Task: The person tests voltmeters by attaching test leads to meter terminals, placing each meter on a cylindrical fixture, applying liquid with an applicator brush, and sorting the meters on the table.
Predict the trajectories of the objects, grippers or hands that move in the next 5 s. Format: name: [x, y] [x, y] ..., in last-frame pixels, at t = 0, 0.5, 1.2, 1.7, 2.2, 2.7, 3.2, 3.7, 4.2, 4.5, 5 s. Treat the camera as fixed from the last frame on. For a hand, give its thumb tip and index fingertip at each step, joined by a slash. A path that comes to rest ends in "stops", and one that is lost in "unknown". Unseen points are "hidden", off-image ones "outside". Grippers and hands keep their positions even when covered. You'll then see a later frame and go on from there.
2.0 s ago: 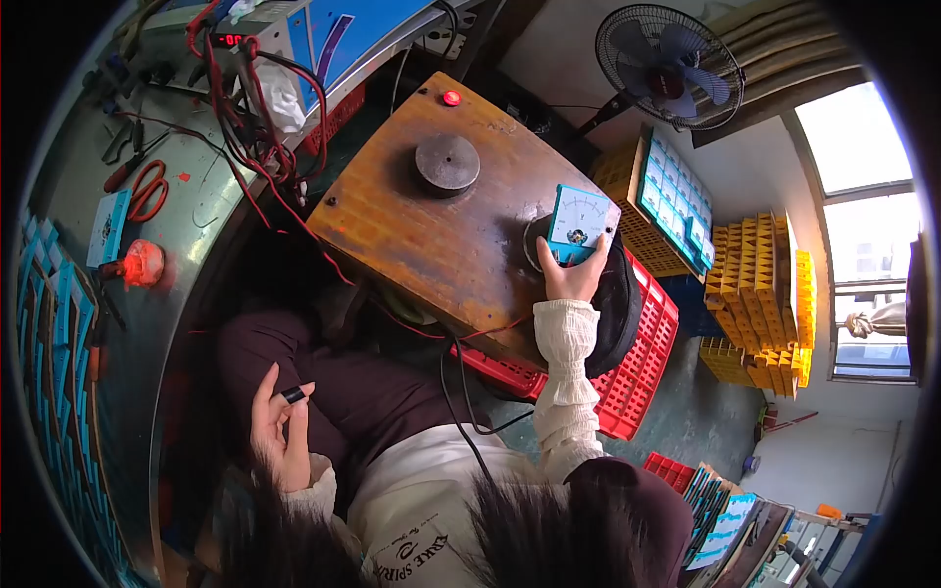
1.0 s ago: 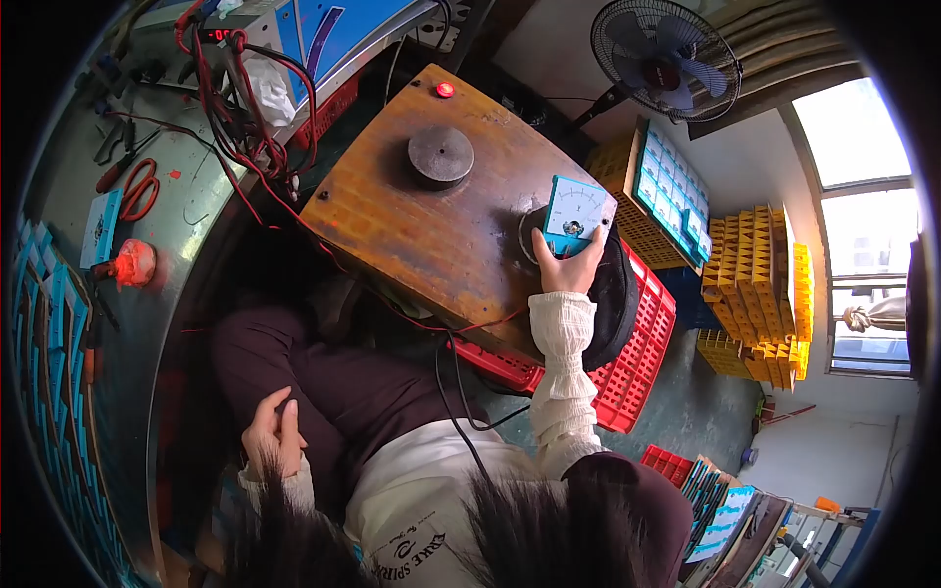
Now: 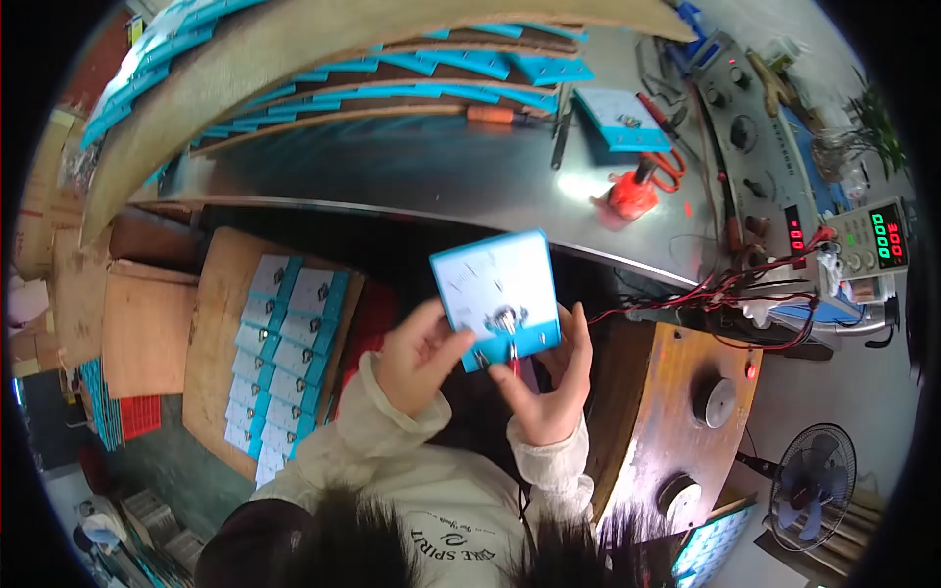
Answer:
blue and white voltmeter: [497, 298] [493, 294] [524, 298] [461, 266] [183, 423] [229, 460] [238, 457] stops
blue and white voltmeter: hidden hidden hidden hidden hidden hidden [109, 112] [59, 174] [446, 255] [500, 286] [504, 284]
red alligator clip test lead: [515, 365] [506, 363] [528, 366] [575, 383] [556, 369] [540, 358] [559, 365] [572, 389] [522, 397] [508, 389] [542, 368]
black alligator clip test lead: [485, 366] [474, 362] [499, 369] [565, 387] [556, 373] [548, 360] [541, 349] [559, 377] [502, 373] [488, 361] [489, 357]
left hand: [472, 338]/[470, 300] [461, 326]/[461, 285] [491, 331]/[491, 286] [458, 314]/[444, 285] [207, 437]/[193, 434] [245, 467]/[249, 480] [48, 230]/[67, 222] [52, 216]/[57, 208] [417, 292]/[419, 245] [469, 319]/[465, 272] [477, 312]/[478, 272]
right hand: [490, 371]/[579, 308] [501, 378]/[515, 362] [523, 383]/[536, 367] [568, 378]/[573, 369] [560, 357]/[569, 350] [519, 357]/[531, 345] [537, 354]/[546, 344] [557, 381]/[566, 373] [494, 382]/[509, 372] [483, 377]/[499, 360] [531, 371]/[548, 369]

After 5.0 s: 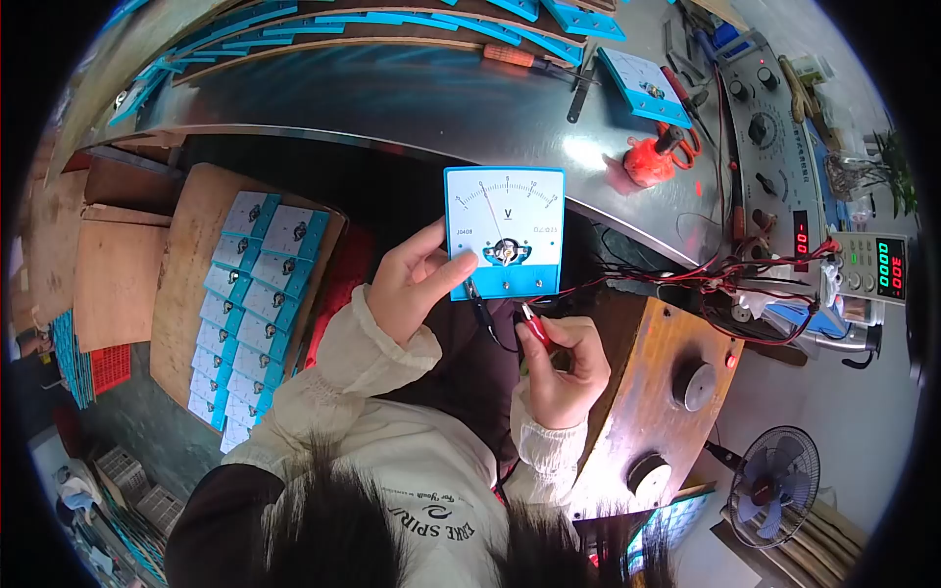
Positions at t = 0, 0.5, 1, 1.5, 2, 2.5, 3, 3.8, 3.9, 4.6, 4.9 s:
blue and white voltmeter: [504, 232] [531, 243] [640, 366] [665, 490] [666, 490] [666, 490] [681, 470] [680, 344] [587, 302] [479, 246] [483, 239]
red alligator clip test lead: [537, 328] [537, 318] hidden hidden hidden hidden hidden hidden hidden [484, 325] [499, 319]
black alligator clip test lead: [481, 310] [508, 318] hidden hidden hidden hidden hidden hidden hidden [444, 322] [462, 318]
small black block: hidden hidden [573, 351] [572, 324] [543, 322] [534, 343] [530, 320] [543, 319] hidden hidden hidden
left hand: [474, 259]/[477, 215] [504, 268]/[505, 224] [563, 359]/[582, 315] [568, 332]/[584, 295] [544, 326]/[554, 302] [508, 287]/[506, 342] [514, 317]/[517, 325] [545, 349]/[559, 294] [538, 351]/[544, 306] [436, 278]/[444, 245] [452, 276]/[457, 241]
right hand: [524, 330]/[543, 330] [519, 327]/[555, 315] [600, 388]/[667, 389] [654, 472]/[660, 510] [655, 472]/[662, 511] [654, 471]/[661, 511] [665, 454]/[681, 492] [628, 342]/[695, 365] [538, 328]/[638, 319] [476, 332]/[493, 319] [490, 328]/[506, 313]

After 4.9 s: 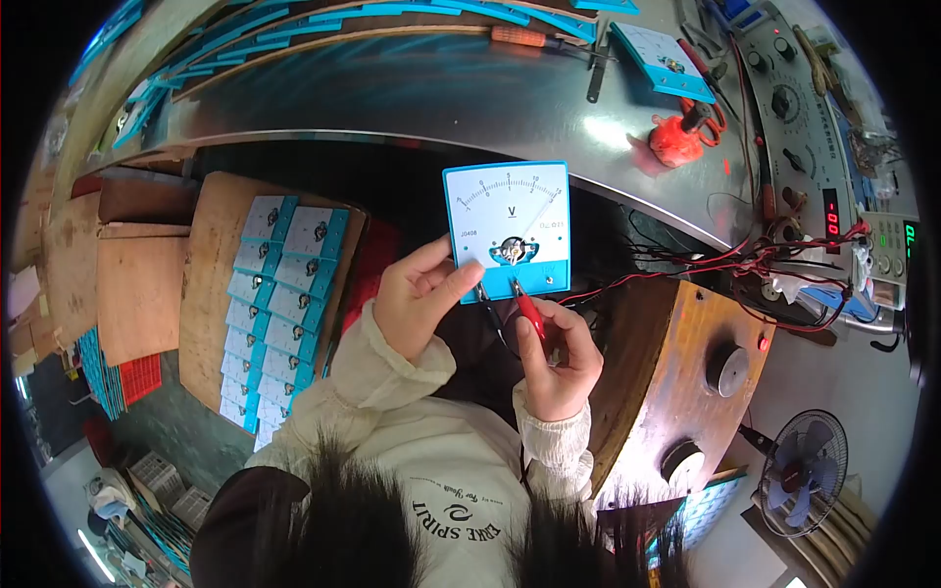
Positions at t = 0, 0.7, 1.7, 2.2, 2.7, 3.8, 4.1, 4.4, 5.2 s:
blue and white voltmeter: [509, 231] [560, 256] [757, 369] [627, 276] [529, 196] [548, 181] [548, 186] [551, 189] [537, 186]
red alligator clip test lead: [529, 313] [560, 335] hidden hidden [520, 288] [551, 274] [549, 282] [549, 285] [539, 279]
black alligator clip test lead: [491, 315] [524, 331] hidden hidden [497, 281] [523, 267] [522, 272] [522, 275] [511, 272]
applicator brush with black cap handle: [695, 116] [695, 116] [695, 116] [695, 116] [695, 111] [720, 123] [691, 154] [671, 149] [724, 145]
left hand: [478, 273]/[482, 234] [521, 285]/[527, 254] [561, 328]/[574, 282] [576, 295]/[581, 256] [492, 224]/[490, 182] [516, 211]/[512, 180] [513, 214]/[514, 185] [518, 219]/[517, 188] [505, 220]/[502, 185]
right hand: [520, 323]/[536, 307] [553, 345]/[573, 329] [733, 356]/[756, 383] [545, 317]/[667, 293] [681, 118]/[691, 111] [705, 128]/[735, 116] [681, 159]/[703, 141] [662, 155]/[683, 138] [719, 144]/[743, 137]

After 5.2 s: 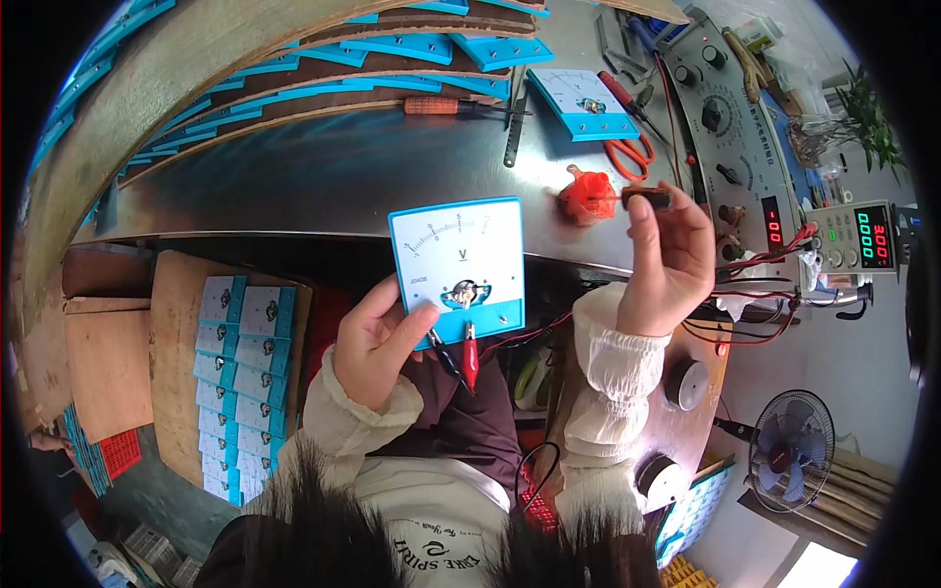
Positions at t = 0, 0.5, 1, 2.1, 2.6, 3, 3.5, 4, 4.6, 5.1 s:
blue and white voltmeter: [459, 270] [429, 271] [461, 289] [447, 306] [443, 301] [127, 470] [219, 512] [217, 522] stops
red alligator clip test lead: [470, 360] [445, 358] [475, 372] [492, 400] [461, 402] [530, 361] [520, 366] [509, 371] [531, 390] [493, 429]
black alligator clip test lead: [444, 357] [418, 357] [453, 375] [444, 393] [434, 388] [452, 379] [472, 368] [489, 359] [514, 374] [468, 399]
applicator brush with black cap handle: [644, 198] [614, 172] stops
left hand: [431, 312]/[427, 272] [397, 308]/[398, 274] [438, 334]/[437, 298] [419, 357]/[412, 309] [400, 353]/[402, 309] [152, 447]/[147, 446] [254, 517]/[238, 516] unknown
right hand: [639, 199]/[665, 183] [605, 192]/[644, 157] [487, 391]/[527, 352] [474, 399]/[496, 386] [433, 400]/[446, 383] [504, 356]/[520, 341] [462, 354]/[480, 335] [485, 366]/[496, 356] [511, 381]/[522, 373] [464, 408]/[480, 406]

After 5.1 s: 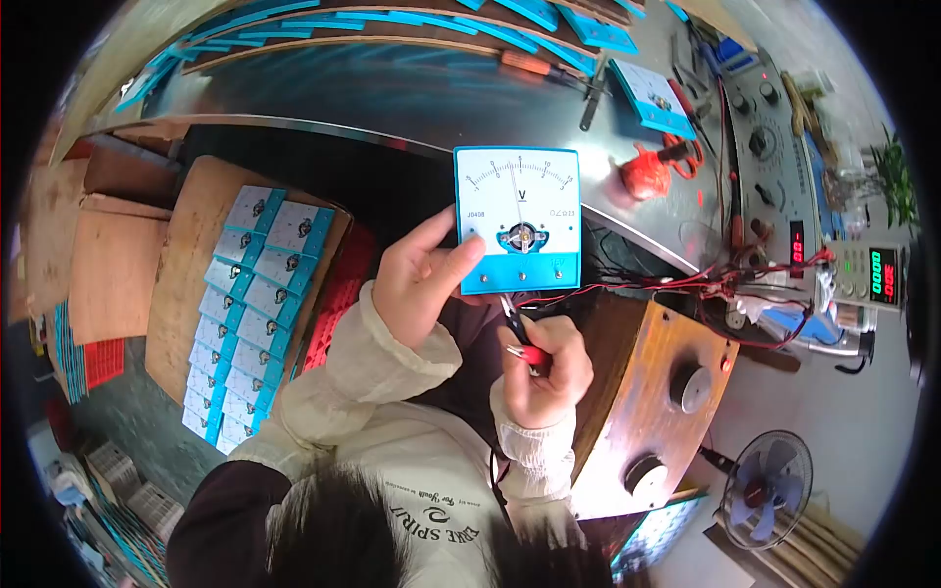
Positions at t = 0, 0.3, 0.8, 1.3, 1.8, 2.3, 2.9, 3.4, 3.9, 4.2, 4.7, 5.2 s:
blue and white voltmeter: [518, 220] [522, 233] [517, 230] [548, 247] [672, 484] [667, 492] [666, 492] [669, 487] [714, 399] [678, 341] [488, 239] [522, 265]
red alligator clip test lead: [534, 357] [514, 340] [538, 316] [557, 324] hidden hidden hidden hidden hidden hidden [507, 314] [523, 341]
black alligator clip test lead: [515, 322] [492, 310] [495, 307] [528, 315] hidden hidden hidden hidden hidden hidden [478, 318] [489, 332]
small black block: hidden hidden hidden hidden [555, 311] [571, 346] [563, 347] [550, 338] [464, 304] [524, 305] hidden hidden
left hand: [479, 240]/[486, 208] [484, 258]/[483, 217] [483, 253]/[476, 216] [522, 270]/[527, 235] [556, 316]/[565, 290] [570, 354]/[583, 325] [562, 355]/[576, 327] [549, 350]/[563, 320] [470, 314]/[482, 291] [529, 321]/[539, 284] [466, 277]/[465, 231] [492, 290]/[495, 246]
right hand: [507, 333]/[528, 329] [486, 324]/[508, 318] [528, 317]/[548, 315] [511, 320]/[630, 269] [652, 465]/[665, 503] [649, 473]/[657, 512] [648, 472]/[656, 512] [649, 468]/[662, 507] [693, 382]/[708, 410] [627, 352]/[692, 364] [500, 330]/[511, 312] [514, 347]/[532, 336]

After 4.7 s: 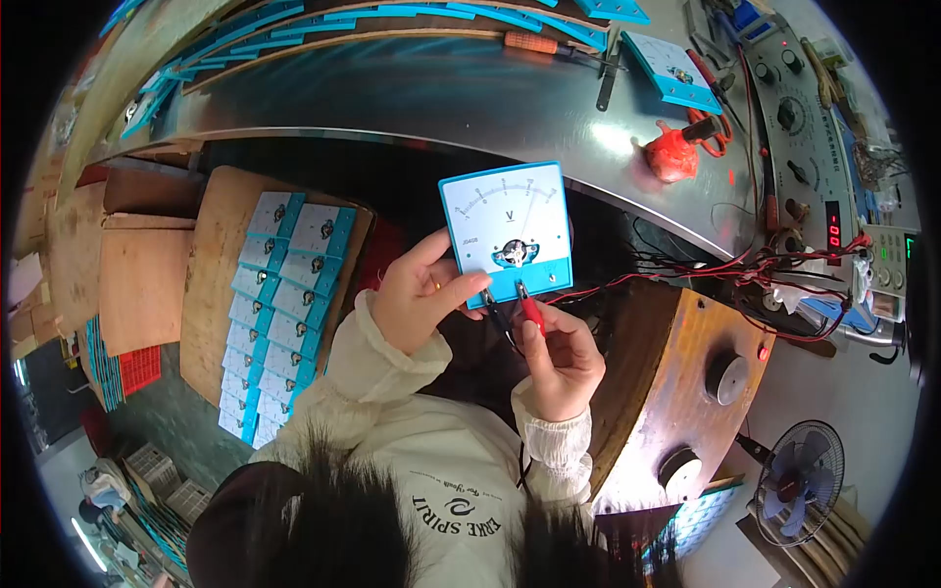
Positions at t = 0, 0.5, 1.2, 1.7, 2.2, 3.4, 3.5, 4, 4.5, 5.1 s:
blue and white voltmeter: [507, 234] [550, 259] [761, 385] [758, 387] [526, 258] [559, 267] [564, 270] [563, 256] [312, 203] [231, 213]
red alligator clip test lead: [531, 312] [549, 339] hidden hidden [525, 326] [556, 349] [558, 350] [563, 338] [523, 342] [581, 341]
black alligator clip test lead: [498, 319] [512, 333] hidden hidden [499, 330] [525, 340] [528, 340] [532, 339] [502, 324] [564, 323]
small black block: hidden hidden [563, 335] [519, 310] hidden hidden hidden hidden hidden hidden
left hand: [483, 278]/[481, 227] [512, 289]/[516, 241] [567, 356]/[577, 292] [534, 326]/[543, 290] [496, 295]/[504, 256] [525, 295]/[527, 252] [527, 296]/[529, 253] [523, 288]/[527, 246] [317, 250]/[306, 240] [238, 240]/[237, 231]
right hand: [523, 329]/[535, 310] [540, 346]/[558, 334] [738, 354]/[762, 348] [744, 322]/[779, 345] [510, 337]/[583, 292] [542, 356]/[564, 343] [543, 358]/[565, 344] [555, 343]/[572, 334] [498, 330]/[507, 319] [554, 333]/[568, 321]

